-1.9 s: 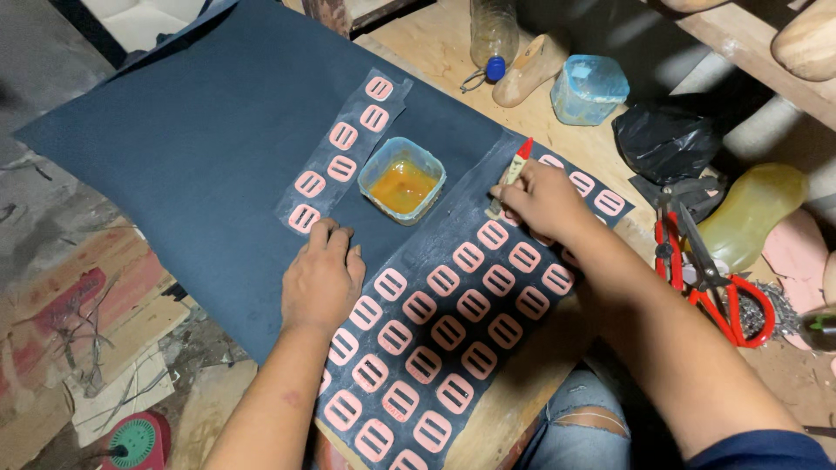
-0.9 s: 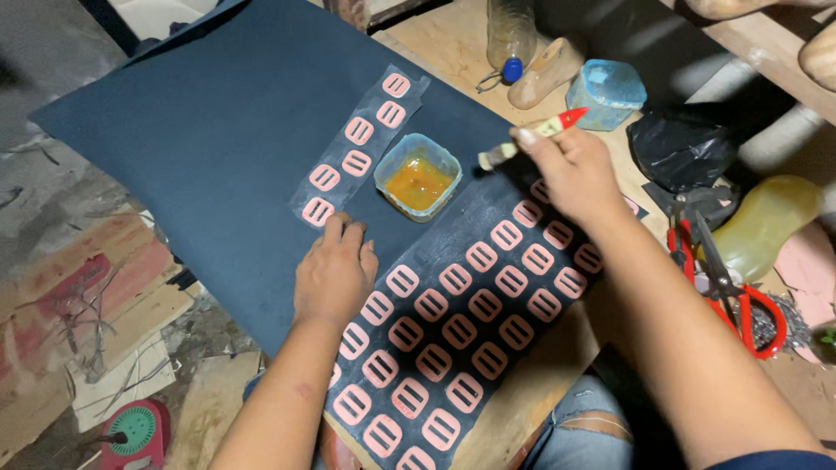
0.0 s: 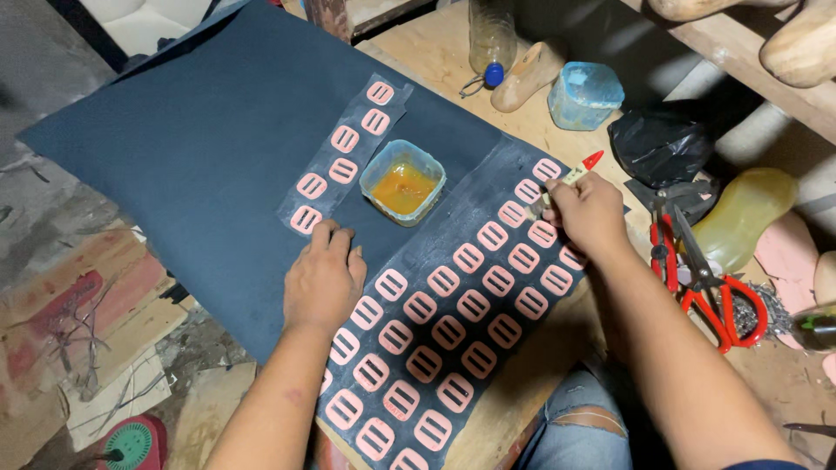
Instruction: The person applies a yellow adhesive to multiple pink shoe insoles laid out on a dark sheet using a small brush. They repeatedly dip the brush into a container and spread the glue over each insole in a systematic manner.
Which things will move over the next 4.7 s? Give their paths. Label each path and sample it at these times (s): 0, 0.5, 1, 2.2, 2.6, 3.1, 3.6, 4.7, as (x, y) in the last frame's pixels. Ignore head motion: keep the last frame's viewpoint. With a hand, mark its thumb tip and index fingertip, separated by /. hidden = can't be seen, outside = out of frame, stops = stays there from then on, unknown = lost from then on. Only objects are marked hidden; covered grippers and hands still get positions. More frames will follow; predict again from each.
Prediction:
small brush with red-tipped handle: (564, 184) (532, 197) (521, 192) (533, 185) (533, 185) (538, 197) (542, 203) (430, 163)
right hand: (550, 183)/(558, 199) (516, 206)/(527, 218) (510, 204)/(527, 212) (521, 192)/(524, 200) (520, 194)/(525, 198) (530, 209)/(519, 200) (531, 209)/(520, 197) (420, 179)/(424, 165)

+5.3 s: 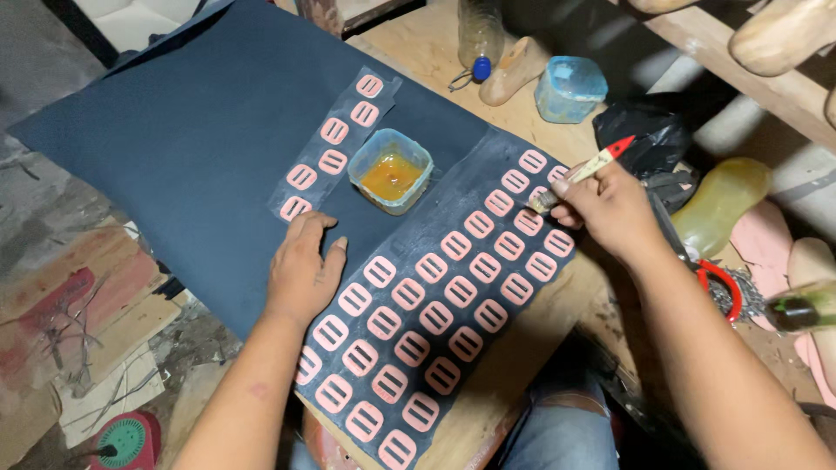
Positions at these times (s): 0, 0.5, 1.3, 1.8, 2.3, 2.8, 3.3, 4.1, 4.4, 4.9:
small brush with red-tipped handle: (583, 172) (544, 193) (525, 183) (551, 185) (536, 183) (554, 204) (538, 180) (547, 221) (549, 213) (548, 202)
left hand: (341, 239)/(332, 219) (308, 258)/(301, 248) (308, 259)/(299, 241) stops
right hand: (557, 182)/(556, 189) (530, 203)/(535, 200) (515, 197)/(520, 196) (530, 208)/(536, 205) (529, 203)/(531, 200) (535, 217)/(548, 222) (527, 195)/(536, 193) (541, 233)/(533, 228) (542, 222)/(535, 217) (540, 222)/(538, 214)

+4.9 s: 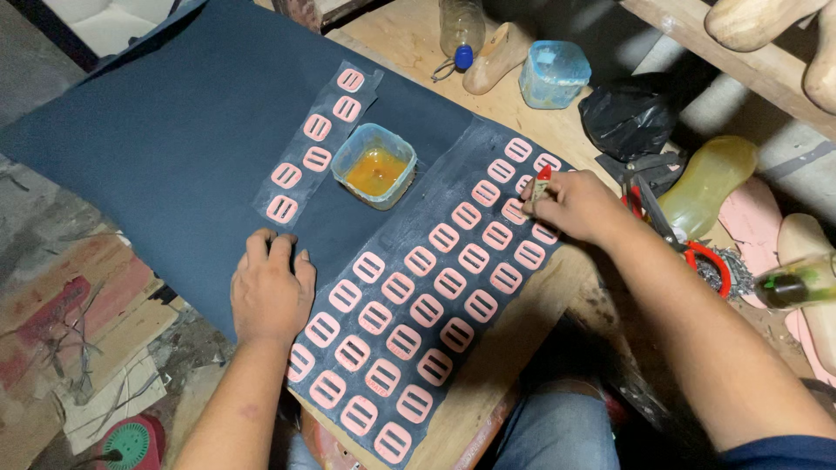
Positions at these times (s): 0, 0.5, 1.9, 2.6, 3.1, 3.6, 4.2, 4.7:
small brush with red-tipped handle: (537, 189) (557, 177) (556, 200) (405, 145) (596, 208) (552, 197) (600, 191) (562, 202)
right hand: (529, 209)/(528, 202) (536, 185)/(535, 180) (538, 196)/(538, 209) (395, 154)/(399, 140) (577, 215)/(576, 208) (536, 208)/(546, 207) (579, 203)/(590, 204) (546, 217)/(567, 215)

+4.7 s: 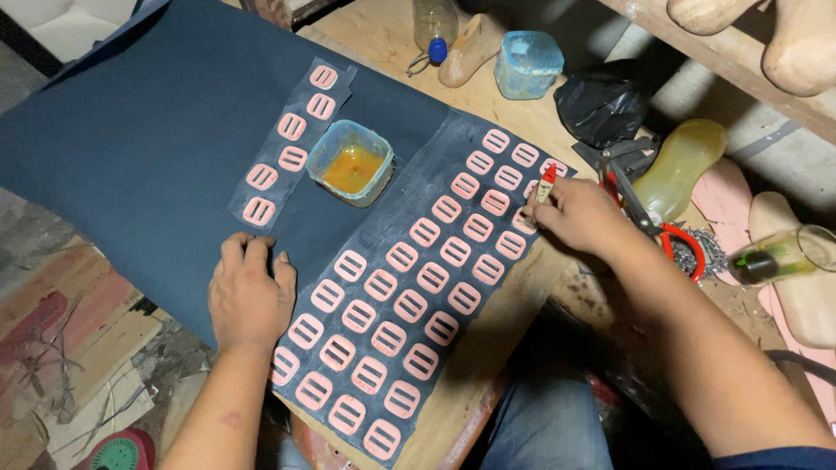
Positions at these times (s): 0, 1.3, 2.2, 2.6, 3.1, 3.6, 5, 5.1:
small brush with red-tipped handle: (542, 192) (570, 202) (565, 206) (543, 195) (578, 181) (585, 220) (566, 196) (580, 187)
right hand: (527, 207)/(547, 204) (558, 215)/(555, 206) (535, 211)/(543, 223) (517, 201)/(531, 218) (551, 185)/(561, 200) (558, 220)/(560, 227) (552, 208)/(555, 203) (556, 202)/(562, 201)

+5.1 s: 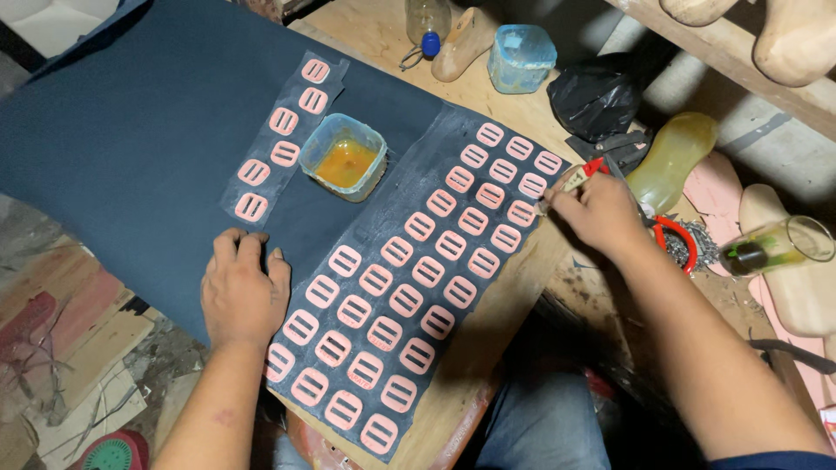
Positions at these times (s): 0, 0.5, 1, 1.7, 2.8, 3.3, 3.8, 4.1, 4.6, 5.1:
small brush with red-tipped handle: (573, 181) (550, 222) (422, 139) (530, 156) (539, 165) (545, 153) (568, 168) (549, 149) (546, 147) (349, 151)
right hand: (550, 197)/(556, 195) (526, 227)/(541, 232) (410, 153)/(405, 142) (512, 162)/(509, 176) (531, 178)/(534, 172) (535, 175)/(541, 168) (550, 180)/(558, 188) (537, 163)/(539, 160) (532, 164)/(527, 163) (341, 168)/(347, 148)

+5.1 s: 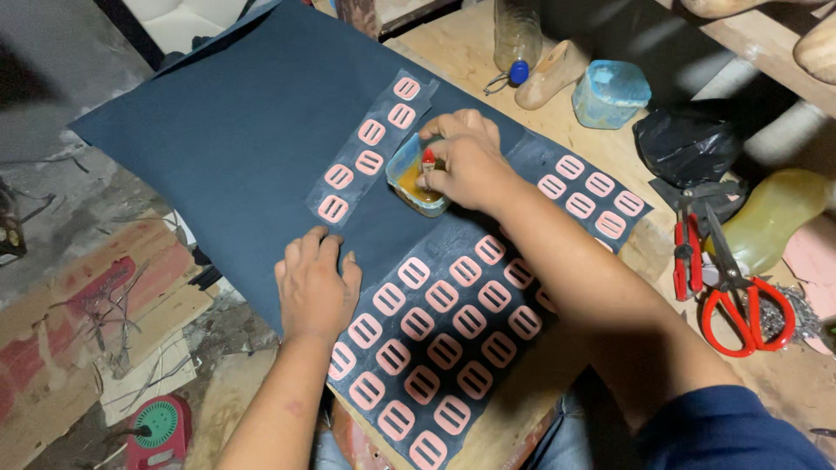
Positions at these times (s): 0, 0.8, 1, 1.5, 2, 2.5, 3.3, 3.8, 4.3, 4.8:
small brush with red-tipped handle: (427, 167) (626, 210) (632, 210) (626, 179) (653, 217) (637, 213) (635, 204) (656, 223) (652, 219) (658, 226)
right hand: (417, 183)/(426, 165) (617, 211)/(621, 209) (622, 213)/(629, 210) (615, 182)/(630, 180) (640, 213)/(659, 218) (629, 219)/(629, 211) (626, 204)/(623, 207) (644, 218)/(647, 222) (651, 206)/(641, 213) (643, 223)/(639, 239)

